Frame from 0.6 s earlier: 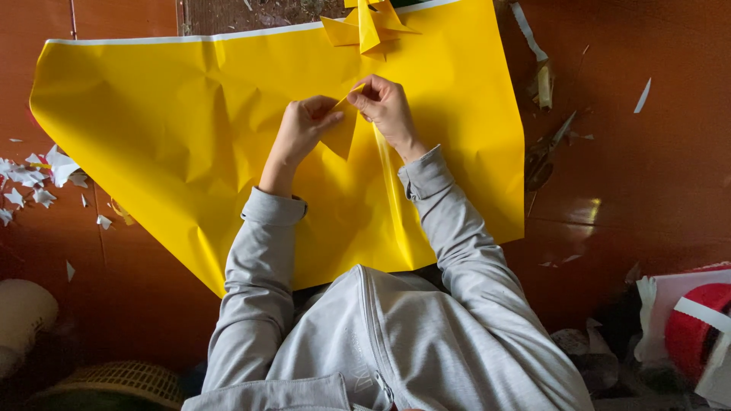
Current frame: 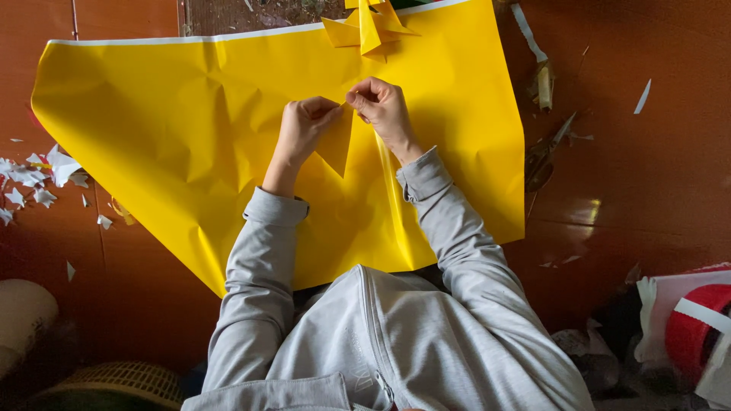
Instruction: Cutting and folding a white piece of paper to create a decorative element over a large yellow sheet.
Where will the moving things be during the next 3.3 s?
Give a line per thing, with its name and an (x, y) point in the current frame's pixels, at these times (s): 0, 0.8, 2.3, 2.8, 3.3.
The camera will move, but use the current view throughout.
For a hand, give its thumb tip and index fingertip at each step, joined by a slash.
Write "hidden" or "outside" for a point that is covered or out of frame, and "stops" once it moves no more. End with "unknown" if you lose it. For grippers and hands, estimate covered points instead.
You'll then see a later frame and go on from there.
small folded yellow paper triangle: (338, 139) (343, 124) (331, 129) (337, 119) (345, 111)
left hand: (339, 109)/(338, 111) (326, 111)/(328, 111) (339, 124)/(347, 133) stops
right hand: (348, 96)/(353, 100) (362, 86)/(367, 91) (353, 108)/(344, 100) (345, 100)/(345, 105) (354, 93)/(347, 98)

